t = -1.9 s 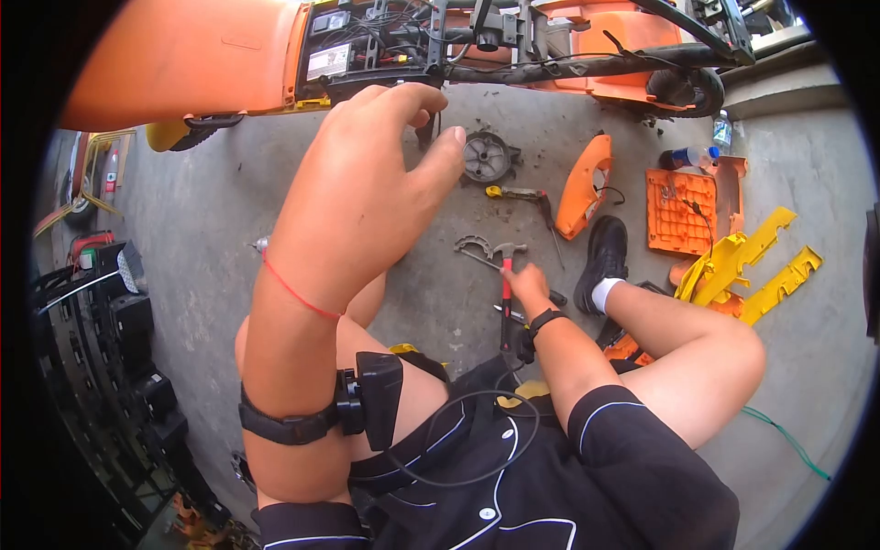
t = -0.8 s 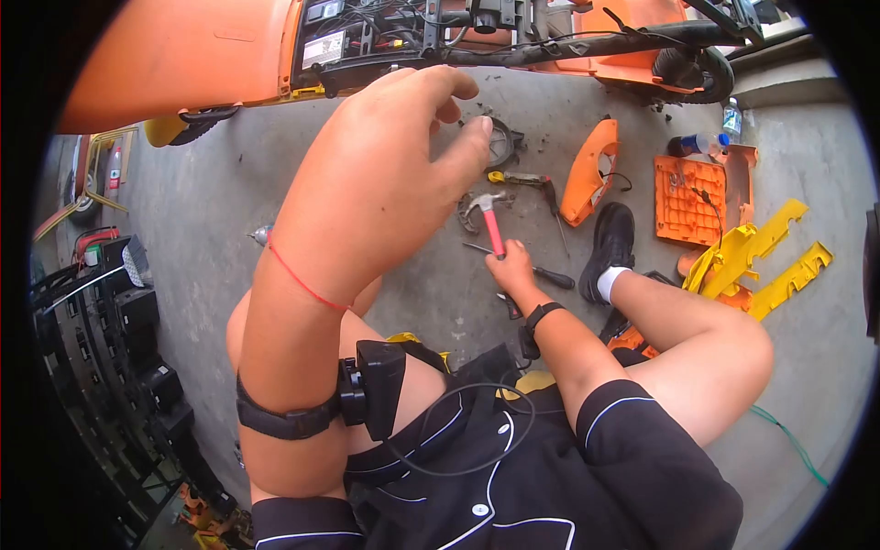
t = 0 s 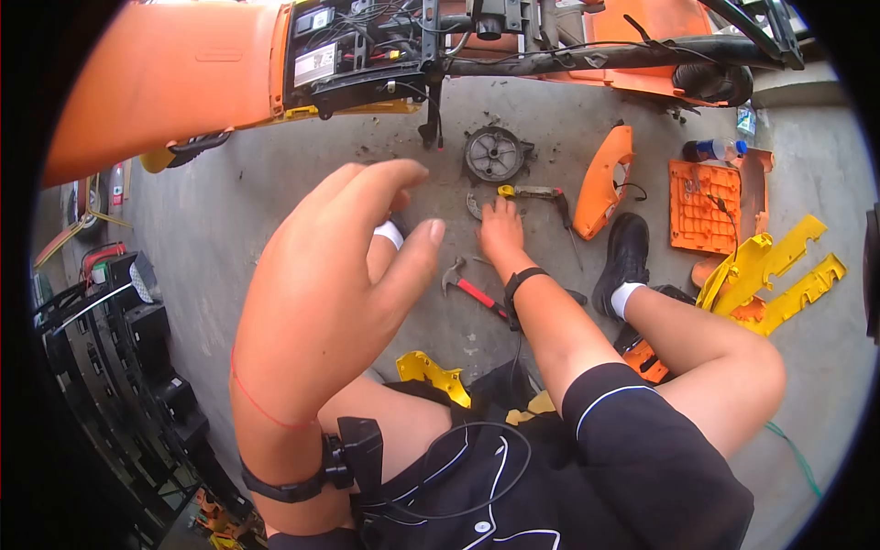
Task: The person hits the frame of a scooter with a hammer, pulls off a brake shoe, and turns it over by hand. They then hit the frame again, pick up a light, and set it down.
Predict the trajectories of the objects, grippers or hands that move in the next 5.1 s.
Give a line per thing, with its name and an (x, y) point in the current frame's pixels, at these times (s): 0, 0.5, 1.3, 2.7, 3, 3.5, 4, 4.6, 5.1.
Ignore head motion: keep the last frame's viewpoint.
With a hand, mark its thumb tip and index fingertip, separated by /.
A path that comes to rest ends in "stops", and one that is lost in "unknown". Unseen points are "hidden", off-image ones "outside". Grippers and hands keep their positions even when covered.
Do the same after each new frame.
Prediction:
curved grey metal brake shoe: (533, 191) (533, 191) (533, 191) (706, 540) (764, 510) hidden (773, 496) (783, 526) hidden
curved grey metal brake shoe: (472, 206) (505, 207) (724, 233) hidden hidden hidden hidden hidden hidden
left hand: (415, 233)/(412, 178) (465, 245)/(457, 189) (478, 270)/(467, 209) (649, 444)/(725, 344) (696, 420)/(768, 243) (697, 418)/(728, 285) (693, 388)/(724, 354) (688, 433)/(744, 421) (698, 462)/(749, 475)
right hand: (480, 222)/(488, 207) (498, 214)/(499, 209) (570, 179)/(579, 167) (767, 399)/(702, 392) (789, 372)/(720, 358) (842, 310)/(781, 346) (717, 402)/(788, 316) (726, 392)/(775, 393) (763, 399)/(829, 428)

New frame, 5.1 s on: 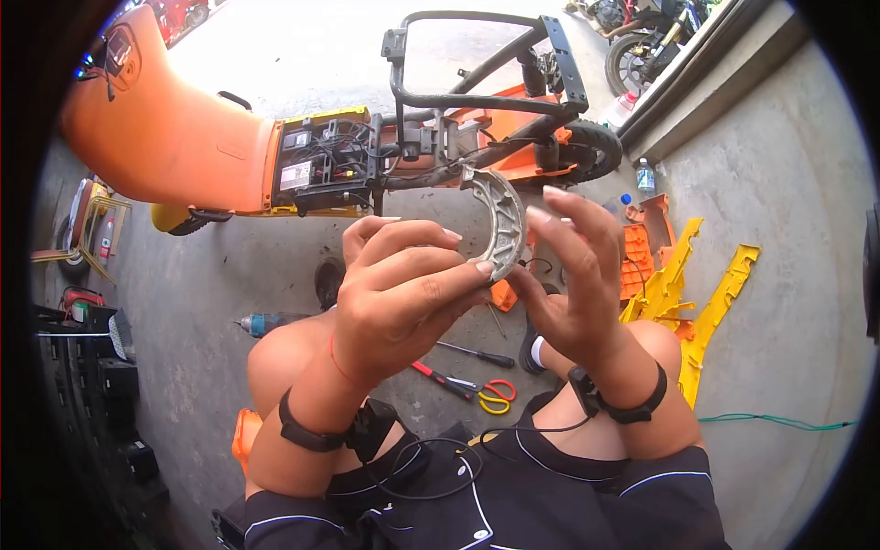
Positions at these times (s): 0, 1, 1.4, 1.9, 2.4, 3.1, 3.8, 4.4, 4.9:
curved grey metal brake shoe: (506, 220) (523, 211) (509, 249) (503, 258) (506, 261) (506, 261) (505, 254) (453, 223) (415, 217)
left hand: (479, 301)/(488, 274) (482, 292)/(500, 273) (490, 307)/(426, 173) (483, 318)/(448, 201) (479, 317)/(454, 194) (489, 315)/(449, 193) (486, 304)/(449, 192) (456, 269)/(394, 176) (367, 218)/(420, 204)
right hand: (518, 266)/(526, 229) (510, 286)/(489, 242) (508, 306)/(480, 265) (507, 318)/(479, 269) (510, 321)/(483, 273) unknown

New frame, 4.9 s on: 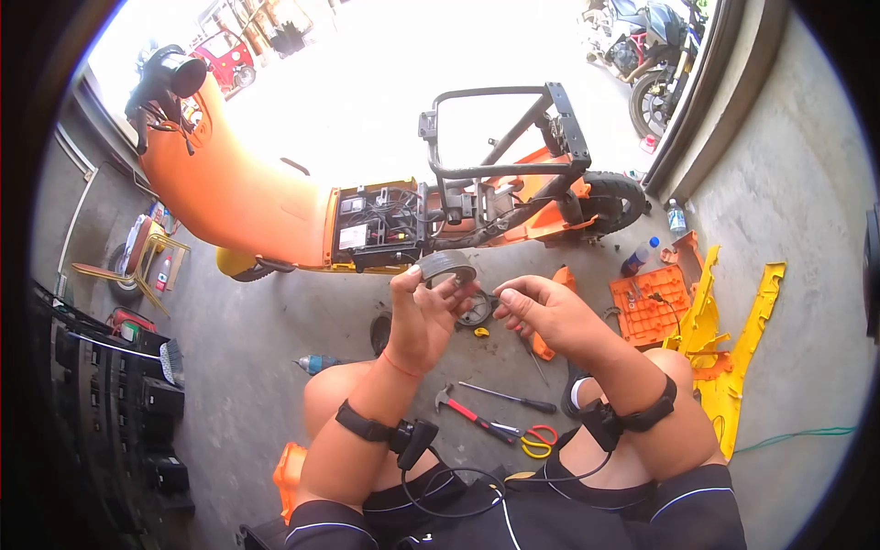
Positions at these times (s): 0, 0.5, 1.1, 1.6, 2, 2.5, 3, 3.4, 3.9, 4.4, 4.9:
curved grey metal brake shoe: (447, 264) (445, 266) (451, 276) (465, 288) (479, 284) (499, 277) (498, 269) (472, 275) (477, 276) (473, 271) (483, 249)
left hand: (411, 265)/(454, 256) (405, 271)/(449, 265) (422, 293)/(447, 271) (433, 290)/(443, 273) (455, 294)/(460, 267) (419, 278)/(431, 271) (449, 283)/(444, 260) (463, 294)/(443, 228) (478, 352)/(455, 226) (480, 338)/(462, 224) (494, 310)/(467, 210)
right hand: (504, 293)/(496, 297) (478, 289)/(464, 298) (474, 273)/(458, 300) (463, 291)/(456, 314) (476, 293)/(464, 309) (483, 301)/(477, 301) (484, 301)/(488, 294) (464, 327)/(470, 303) (473, 326)/(465, 289) (473, 306)/(460, 284) (482, 267)/(464, 259)

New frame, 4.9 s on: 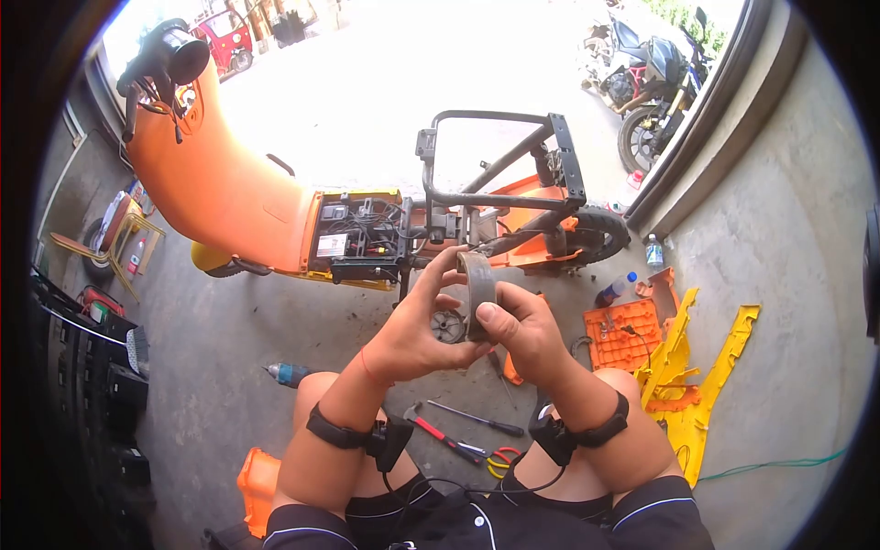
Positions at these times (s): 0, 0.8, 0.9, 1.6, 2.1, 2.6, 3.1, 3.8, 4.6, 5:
curved grey metal brake shoe: (480, 289) (467, 282) (461, 274) (454, 264) (462, 271) (465, 274) (463, 275) (455, 278) (461, 273) (461, 274)
left hand: (486, 350)/(466, 245) (471, 339)/(440, 241) (468, 334)/(433, 237) (457, 309)/(410, 226) (463, 317)/(425, 233) (465, 317)/(430, 236) (463, 317)/(428, 242) (459, 314)/(410, 247) stops
right hand: (481, 310)/(459, 296) (492, 274)/(453, 279) (522, 274)/(447, 281) (494, 287)/(491, 281) (498, 308)/(503, 299) (501, 274)/(508, 282) (511, 282)/(505, 277) (477, 291)/(481, 276) (469, 291)/(464, 296) (470, 294)/(468, 294)

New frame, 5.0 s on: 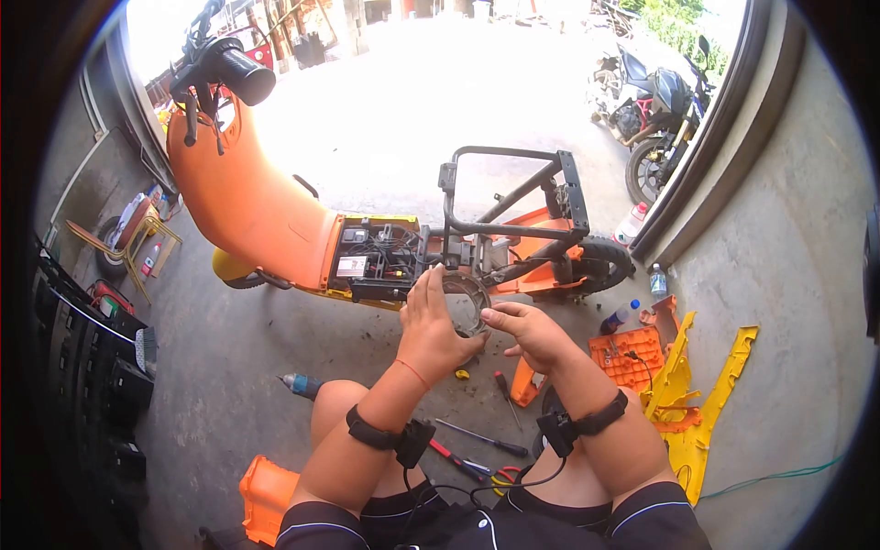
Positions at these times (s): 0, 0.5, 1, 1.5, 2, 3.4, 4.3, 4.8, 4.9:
claw hammer with red and black handle: (450, 455) (450, 455) (450, 455) (450, 455) (450, 455) (448, 451) (526, 275) (530, 247) (521, 245)
curved grey metal brake shoe: (477, 293) (475, 297) (475, 283) (476, 282) (441, 278) (363, 299) (449, 250) (464, 224) (466, 222)
left hand: (479, 333)/(436, 266) (477, 334)/(438, 272) (484, 315)/(437, 264) (491, 321)/(440, 263) (453, 309)/(400, 265) (375, 329)/(336, 283) (467, 279)/(411, 235) (478, 248)/(428, 214) (482, 247)/(435, 208)
right hand: (485, 310)/(482, 312) (483, 311)/(480, 317) (484, 304)/(474, 312) (489, 305)/(478, 307) (493, 316)/(494, 322) (456, 458)/(458, 456) (532, 296)/(538, 313) (538, 268)/(531, 295) (529, 266)/(525, 291)

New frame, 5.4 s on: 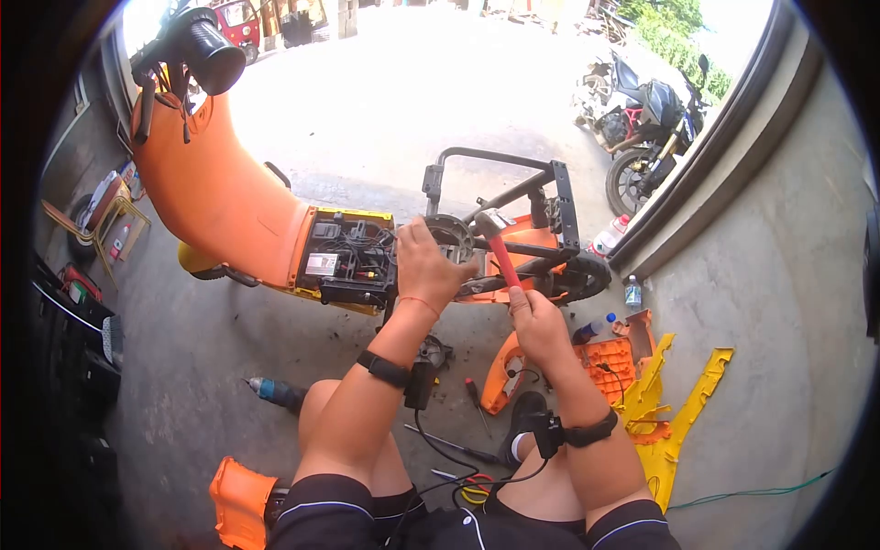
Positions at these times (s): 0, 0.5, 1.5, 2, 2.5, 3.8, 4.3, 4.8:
claw hammer with red and black handle: (509, 271) (512, 257) (504, 262) (532, 255) (571, 290) (639, 374) (659, 376) (660, 374)
curved grey metal brake shoe: (455, 231) (455, 231) (453, 232) (450, 230) (458, 279) (591, 351) (597, 425) (597, 425)
left hand: (471, 258)/(417, 216) (472, 260)/(418, 220) (473, 258)/(419, 216) (468, 260)/(415, 216) (473, 323)/(439, 232) (490, 375)/(494, 323) (463, 369)/(474, 335) (479, 366)/(480, 342)
right hand: (516, 288)/(518, 311) (528, 274)/(521, 301) (522, 276)/(516, 304) (549, 269)/(536, 294) (544, 280)/(540, 291) (597, 360)/(606, 367) (628, 359)/(634, 369) (626, 327)/(621, 327)

